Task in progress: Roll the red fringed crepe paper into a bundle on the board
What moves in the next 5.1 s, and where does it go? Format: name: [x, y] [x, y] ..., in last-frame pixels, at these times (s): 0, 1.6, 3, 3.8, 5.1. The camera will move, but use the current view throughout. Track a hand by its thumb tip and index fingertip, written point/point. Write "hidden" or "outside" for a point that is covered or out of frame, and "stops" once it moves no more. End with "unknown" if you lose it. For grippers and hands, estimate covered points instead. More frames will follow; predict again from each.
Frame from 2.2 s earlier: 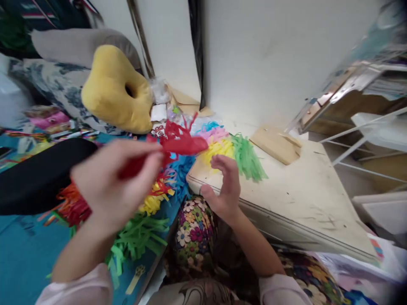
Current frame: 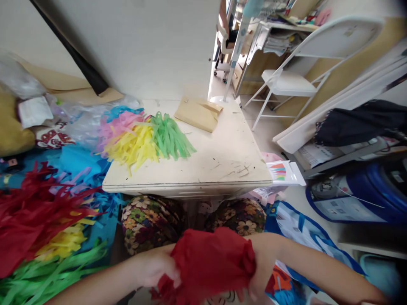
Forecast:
red fringed crepe paper: [211, 261] [209, 166] [212, 170] [206, 166] [208, 166]
left hand: [178, 282]/[189, 271] [201, 181]/[206, 178] [207, 182]/[208, 183] [204, 164]/[200, 171] [195, 157]/[187, 164]
right hand: [263, 301]/[245, 288] [285, 148]/[287, 137] [229, 178]/[221, 172] [210, 168]/[207, 166] [221, 160]/[229, 167]

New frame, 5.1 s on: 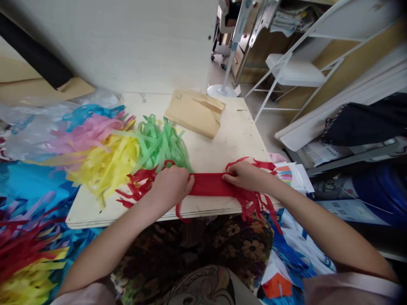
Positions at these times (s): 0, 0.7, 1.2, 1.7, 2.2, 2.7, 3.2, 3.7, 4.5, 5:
red fringed crepe paper: [207, 184] [210, 185] [209, 183] [206, 184] [209, 183] [203, 201] [208, 192] [204, 197] [205, 196] [197, 195]
left hand: [192, 174]/[181, 182] [195, 182]/[194, 184] [197, 191]/[198, 179] [196, 191]/[196, 180] [210, 218]/[207, 186] [192, 212]/[188, 211] [193, 199]/[185, 200] [193, 203]/[189, 204] [186, 189]/[177, 197] [185, 191]/[186, 191]
right hand: [224, 176]/[234, 184] [224, 176]/[229, 179] [226, 175]/[233, 174] [204, 219]/[212, 183] [212, 212]/[216, 183] [224, 212]/[221, 212] [224, 199]/[228, 199] [217, 203]/[218, 205] [222, 189]/[229, 194] [203, 202]/[202, 183]

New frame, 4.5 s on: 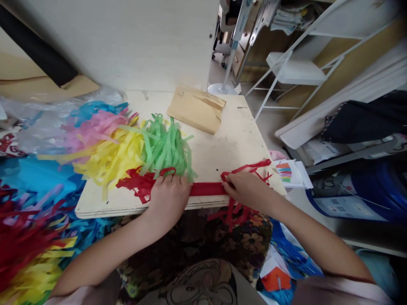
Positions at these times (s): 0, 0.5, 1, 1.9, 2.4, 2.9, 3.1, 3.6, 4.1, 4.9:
red fringed crepe paper: [207, 189] [199, 187] [205, 186] [200, 197] [207, 193] [207, 193] [206, 193] [202, 193] [207, 194] [203, 198]
left hand: [188, 182]/[180, 189] [187, 183]/[189, 183] [212, 200]/[216, 190] [194, 204]/[197, 200] [191, 193]/[182, 199] [192, 191]/[182, 197] [191, 191]/[181, 196] [193, 202]/[197, 197] [188, 208]/[196, 196] [195, 201]/[194, 202]
right hand: [223, 182]/[229, 187] [204, 194]/[204, 176] [212, 203]/[212, 184] [205, 202]/[204, 201] [223, 193]/[228, 196] [224, 189]/[231, 195] [224, 188]/[230, 194] [211, 202]/[209, 194] [227, 204]/[222, 186] [209, 200]/[208, 202]

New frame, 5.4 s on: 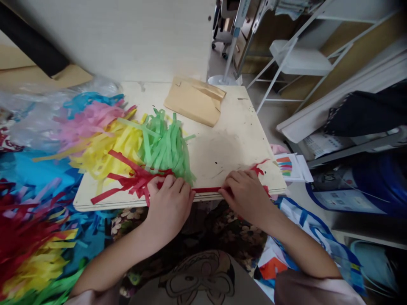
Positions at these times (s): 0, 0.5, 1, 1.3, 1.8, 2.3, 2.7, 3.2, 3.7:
red fringed crepe paper: [207, 190] [205, 190] [203, 189] [204, 196] [204, 243] outside outside outside [191, 271]
left hand: [192, 188]/[186, 195] [193, 183]/[185, 188] [190, 200]/[195, 189] [189, 198]/[192, 199] [172, 260]/[202, 251] [190, 285]/[194, 259] [189, 258]/[191, 243] [181, 278]/[180, 277] [182, 276]/[181, 270]
right hand: [221, 186]/[226, 188] [220, 183]/[222, 185] [217, 203]/[211, 190] [217, 197]/[213, 197] [225, 227]/[224, 229] [191, 286]/[199, 260] [185, 252]/[184, 243] [182, 299]/[184, 279] [198, 267]/[197, 269]

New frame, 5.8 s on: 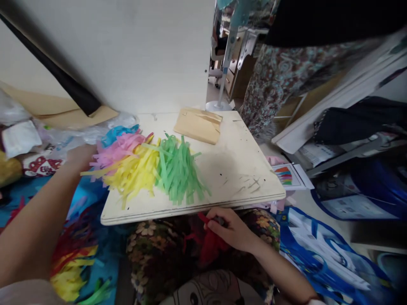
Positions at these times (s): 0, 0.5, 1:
left hand: [97, 155]/[94, 160] [82, 149]/[78, 133] [69, 143]/[62, 137]
right hand: [206, 221]/[204, 229] [212, 224]/[206, 224] [209, 220]/[204, 219]

